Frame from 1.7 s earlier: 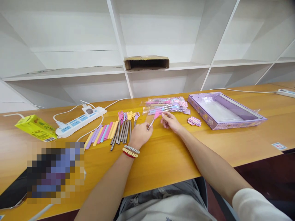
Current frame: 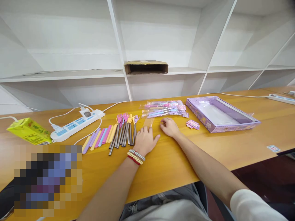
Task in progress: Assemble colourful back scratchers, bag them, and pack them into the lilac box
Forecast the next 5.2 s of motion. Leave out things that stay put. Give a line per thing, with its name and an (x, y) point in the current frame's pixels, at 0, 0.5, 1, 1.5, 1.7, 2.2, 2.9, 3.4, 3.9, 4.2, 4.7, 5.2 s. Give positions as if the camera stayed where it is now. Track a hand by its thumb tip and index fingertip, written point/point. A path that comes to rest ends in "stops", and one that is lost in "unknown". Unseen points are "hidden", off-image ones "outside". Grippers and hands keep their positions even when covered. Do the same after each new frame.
clear plastic sleeve: (148, 123) (148, 123) (163, 137) (159, 155) (158, 160) (164, 166) (152, 167) (143, 166) (147, 165) (159, 167) (161, 170) (162, 171)
small pink-lilac label card: hidden hidden hidden (152, 120) (156, 123) (158, 127) (158, 128) (156, 128) (165, 118) (170, 116) (177, 120) (191, 122)
left hand: (159, 135)/(152, 130) (157, 135)/(153, 131) (167, 145)/(166, 146) (149, 126)/(144, 120) (152, 129)/(149, 121) (155, 131)/(153, 122) (154, 131)/(155, 125) (152, 131)/(153, 123) (152, 130)/(151, 122) (150, 132)/(151, 122) (152, 132)/(155, 129) (153, 132)/(156, 130)
right hand: (162, 125)/(161, 123) (162, 124)/(162, 123) (161, 126)/(163, 118) (157, 134)/(154, 127) (157, 128)/(156, 123) (159, 123)/(159, 123) (160, 122)/(162, 123) (158, 126)/(159, 126) (167, 117)/(167, 118) (171, 115)/(172, 113) (177, 118)/(176, 120) (191, 116)/(196, 117)

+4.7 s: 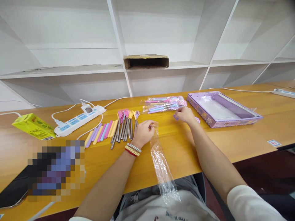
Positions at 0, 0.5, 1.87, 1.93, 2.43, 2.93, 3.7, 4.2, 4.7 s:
clear plastic sleeve: (161, 163) (161, 164) (165, 160) (165, 160) (167, 157) (155, 128) (194, 97) hidden hidden
small pink-lilac label card: (177, 115) (191, 118) stops
left hand: (152, 127)/(155, 124) (153, 127)/(156, 125) (154, 123)/(150, 118) (154, 123)/(151, 118) (154, 122)/(150, 118) (135, 114)/(127, 112) (143, 118)/(138, 114) (146, 121)/(144, 118) (147, 122)/(147, 120)
right hand: (177, 114)/(176, 115) (192, 111)/(197, 112) (154, 123)/(158, 125) (154, 123)/(158, 125) (155, 122)/(157, 124) (158, 136)/(157, 132) (199, 95)/(199, 94) unknown

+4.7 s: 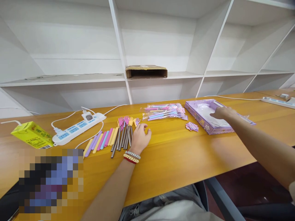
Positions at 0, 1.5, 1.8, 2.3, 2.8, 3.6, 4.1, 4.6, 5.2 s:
clear plastic sleeve with lilac label: (167, 116) (165, 116) (168, 118) (168, 119) (164, 137) (136, 119) stops
lilac telescopic back scratcher: (165, 117) (162, 116) (165, 118) (166, 119) (162, 135) (139, 121) stops
left hand: (148, 130)/(148, 127) (153, 137)/(152, 135) (152, 135)/(151, 133) (152, 129)/(148, 122) (162, 138)/(161, 140) (149, 125)/(148, 126) (151, 125)/(149, 126) stops

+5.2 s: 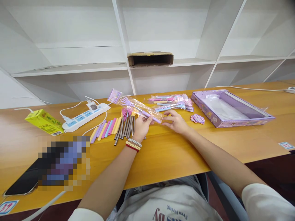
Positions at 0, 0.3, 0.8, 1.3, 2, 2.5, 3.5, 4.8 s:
clear plastic sleeve with lilac label: (136, 107) (136, 108) (137, 114) (137, 114) (144, 114) (143, 111) (152, 109) (155, 111)
lilac telescopic back scratcher: (142, 110) (142, 112) (144, 115) (151, 114) (159, 113) (184, 94) (185, 91) (159, 127)
left hand: (154, 117)/(151, 117) (154, 116)/(152, 118) (156, 118)/(154, 119) (142, 112)/(141, 114) (133, 110)/(135, 110) (129, 112)/(132, 112) (143, 112)/(142, 114) (165, 129)/(162, 132)
right hand: (163, 124)/(162, 121) (163, 123)/(161, 120) (164, 121)/(162, 119) (171, 118)/(169, 117) (175, 114)/(174, 115) (188, 101)/(187, 108) (187, 100)/(184, 106) (169, 117)/(167, 121)

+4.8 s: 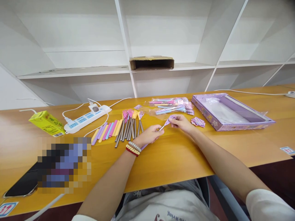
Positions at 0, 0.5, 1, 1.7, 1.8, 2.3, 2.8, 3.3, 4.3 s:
lilac telescopic back scratcher: (159, 130) (163, 115) (172, 111) (164, 110) (164, 111) (168, 113) (152, 126) (155, 116) (157, 112)
left hand: (166, 131)/(163, 135) (154, 122)/(153, 123) (133, 118)/(134, 119) (115, 118)/(115, 118) (117, 119)/(115, 120) (119, 116)/(118, 122) (152, 128)/(142, 127) (138, 122)/(134, 123) (105, 117)/(102, 119)
right hand: (169, 120)/(168, 124) (183, 106)/(181, 113) (227, 98)/(226, 104) (226, 98)/(229, 100) (224, 100)/(229, 101) (215, 103)/(216, 103) (164, 120)/(164, 126) (180, 107)/(177, 113) (214, 98)/(217, 103)

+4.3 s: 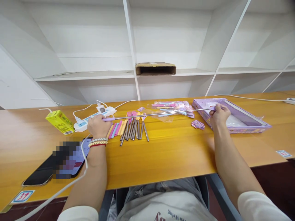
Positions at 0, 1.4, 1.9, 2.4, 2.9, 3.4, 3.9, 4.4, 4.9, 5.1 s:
lilac telescopic back scratcher: (159, 114) (161, 113) (152, 115) (157, 115) (155, 125) (163, 123) (168, 126) (168, 131) (166, 123) (163, 117)
left hand: (112, 117)/(109, 119) (102, 117)/(102, 123) (97, 118)/(95, 119) unknown
right hand: (213, 102)/(215, 106) (229, 102)/(230, 103) unknown

